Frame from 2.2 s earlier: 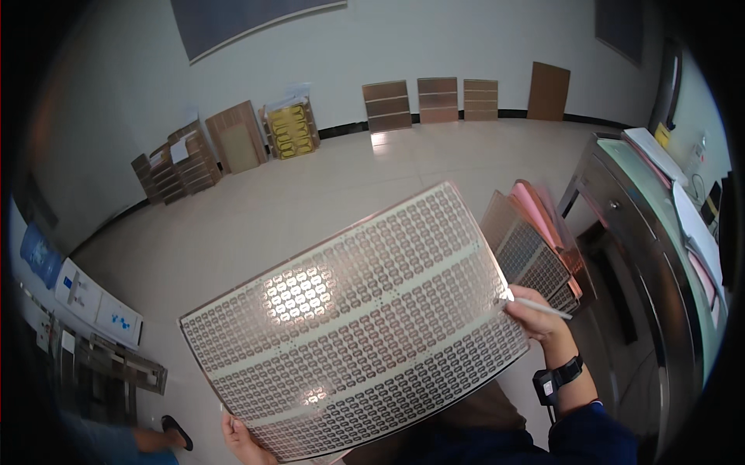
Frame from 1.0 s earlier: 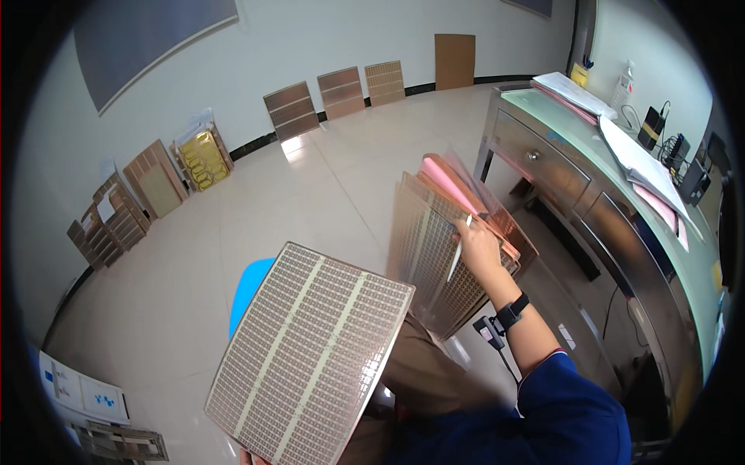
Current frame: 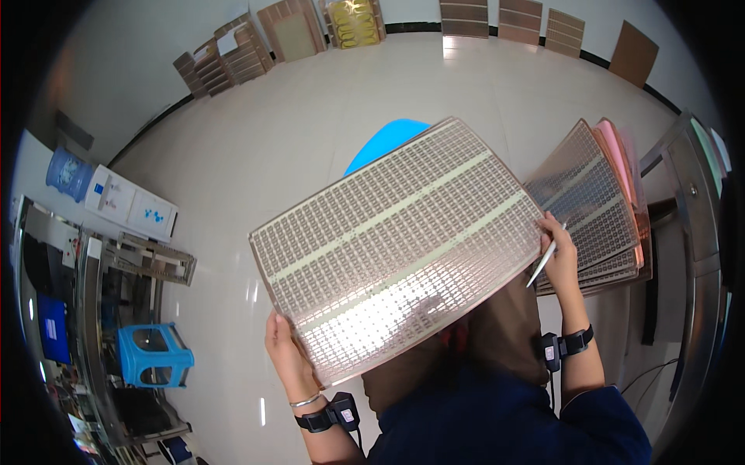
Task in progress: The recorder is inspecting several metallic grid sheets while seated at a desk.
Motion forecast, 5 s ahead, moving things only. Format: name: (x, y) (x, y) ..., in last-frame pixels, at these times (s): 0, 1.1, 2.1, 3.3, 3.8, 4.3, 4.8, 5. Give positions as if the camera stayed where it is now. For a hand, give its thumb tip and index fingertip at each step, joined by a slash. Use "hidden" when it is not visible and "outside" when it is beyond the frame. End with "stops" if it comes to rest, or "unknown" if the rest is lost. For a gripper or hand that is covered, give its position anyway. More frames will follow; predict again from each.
metallic grid sheet: (398, 246) (384, 247) (418, 249) (413, 202) (412, 154) (432, 228) (425, 231) (418, 233)
white pen-like tool: (545, 257) (548, 262) (611, 252) (608, 255) (540, 293) (635, 264) (631, 272) (628, 269)
left hand: (280, 315)/(285, 303) (262, 314)/(266, 301) (261, 311)/(272, 291) (339, 325)/(332, 279) (361, 319)/(377, 281) (309, 314)/(308, 295) (283, 312)/(290, 296) (274, 315)/(281, 300)
right hand: (547, 235)/(543, 221) (551, 237)/(549, 223) (592, 236)/(581, 227) (584, 232)/(548, 220) (507, 279)/(491, 239) (620, 223)/(612, 203) (611, 229)/(603, 210) (607, 227)/(598, 209)

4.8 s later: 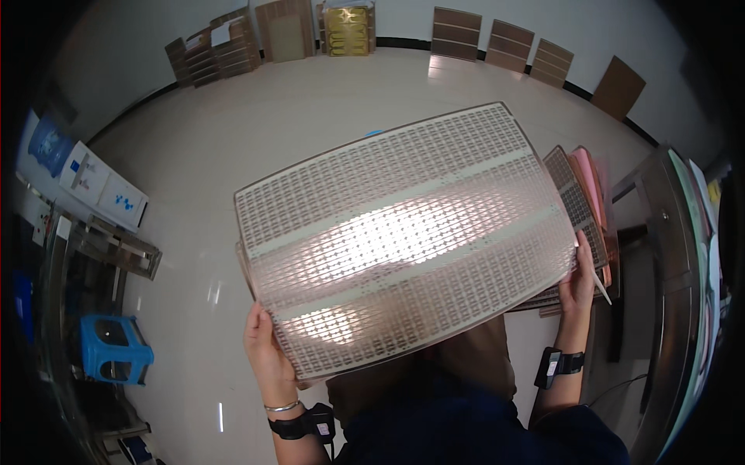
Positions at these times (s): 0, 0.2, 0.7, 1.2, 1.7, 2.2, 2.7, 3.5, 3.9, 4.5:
metallic grid sheet: (410, 238) (404, 240) (395, 247) (409, 238) (416, 247) (464, 280) (436, 269) (428, 247) (417, 239) (443, 192)
white pen-like tool: (601, 286) (598, 283) (583, 276) (587, 279) (598, 272) hidden hidden (605, 281) (593, 278) (612, 287)
left hand: (261, 312)/(267, 296) (251, 314)/(258, 300) (244, 314)/(250, 300) (243, 318)/(245, 306) (221, 322)/(231, 313) (258, 306)/(254, 283) (299, 316)/(299, 288) (275, 318)/(264, 289) (250, 327)/(238, 302) (221, 311)/(211, 289)
right hand: (582, 247)/(576, 230) (579, 244)/(571, 229) (566, 244)/(558, 229) (566, 247)/(559, 230) (571, 245)/(557, 241) (594, 215)/(582, 199) (592, 214)/(572, 203) (595, 248)/(574, 234) (580, 249)/(557, 240) (597, 256)/(586, 238)

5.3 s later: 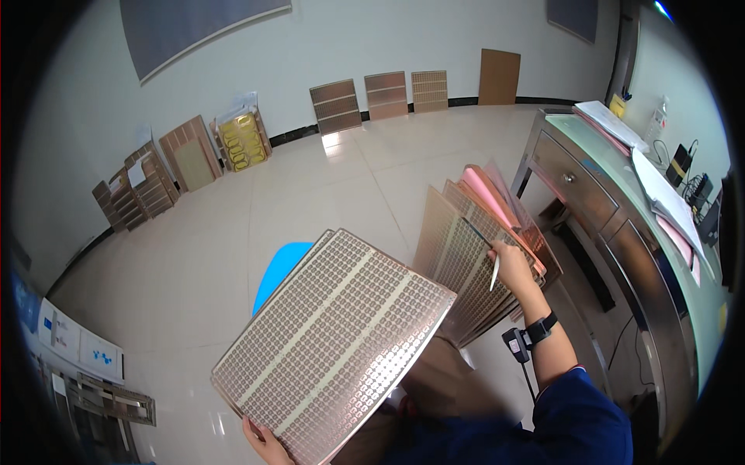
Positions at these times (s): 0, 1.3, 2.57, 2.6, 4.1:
white pen-like tool: (495, 272) (485, 272) (433, 295) (434, 296) (435, 309)
bundle of pink and copper sheets: (491, 200) (489, 206) (473, 198) stops
left hand: (264, 427)/(248, 416) (264, 426)/(248, 416) (258, 431)/(257, 423) (257, 431)/(256, 423) (244, 430)/(244, 421)
right hand: (491, 252)/(494, 249) (490, 260)/(500, 259) (425, 282)/(420, 267) stops

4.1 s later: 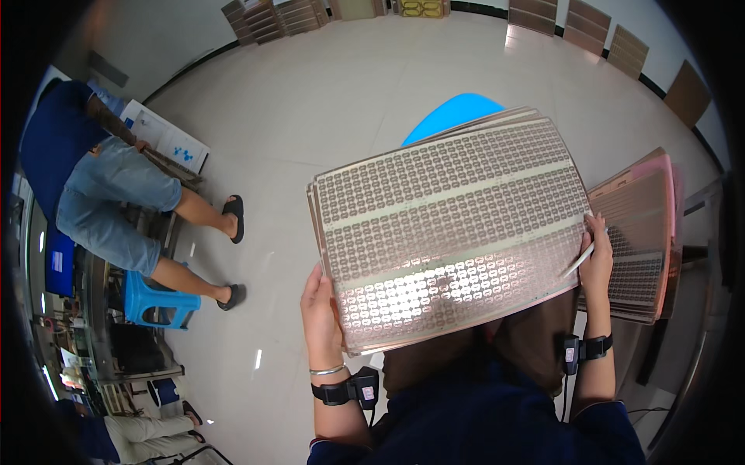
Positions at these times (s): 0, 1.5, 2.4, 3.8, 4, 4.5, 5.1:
metallic grid sheet: (454, 230) (533, 270) (523, 225) (513, 198) (502, 203) (574, 119) (643, 229)
metallic grid sheet: hidden (399, 345) (399, 345) (399, 345) (399, 345) (435, 254) (465, 226)
white pen-like tool: (580, 259) hidden (676, 298) (661, 292) (659, 285) (693, 319) (662, 285)
left hand: (324, 276)/(327, 263) (341, 266)/(340, 256) (345, 265)/(345, 236) (329, 272)/(324, 245) (337, 272)/(334, 245) (345, 238)/(343, 214) (324, 263)/(329, 258)
right hand: (590, 233)/(591, 216) (672, 248)/(673, 227) (674, 259)/(668, 234) (655, 260)/(651, 237) (653, 256)/(648, 235) (705, 277)/(699, 253) (670, 253)/(671, 257)

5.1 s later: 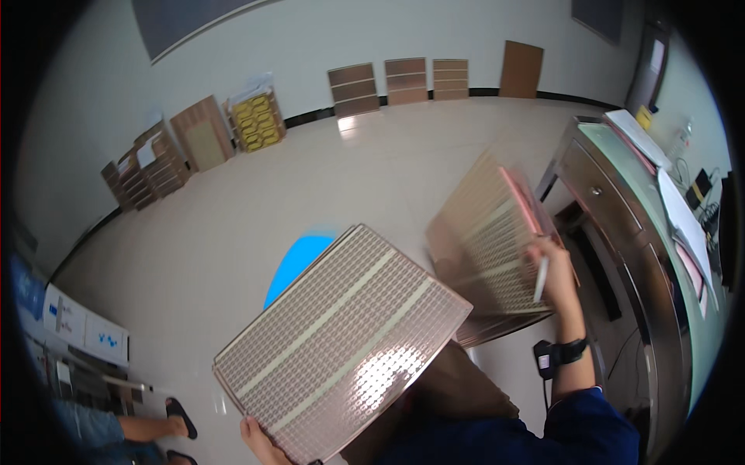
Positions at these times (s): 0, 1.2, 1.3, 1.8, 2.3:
metallic grid sheet: (489, 256) (481, 272) stops
metallic grid sheet: (343, 343) (320, 346) (320, 350) (344, 332) (344, 326)
white pen-like tool: (541, 279) (433, 312) (442, 301) hidden hidden
left hand: (251, 419)/(254, 413) (235, 413)/(237, 407) (226, 413)/(234, 403) (227, 404)/(239, 388) (225, 406)/(232, 393)
right hand: (532, 250)/(536, 251) (426, 295)/(418, 281) (433, 286)/(426, 273) (487, 243)/(481, 232) (490, 235)/(478, 226)

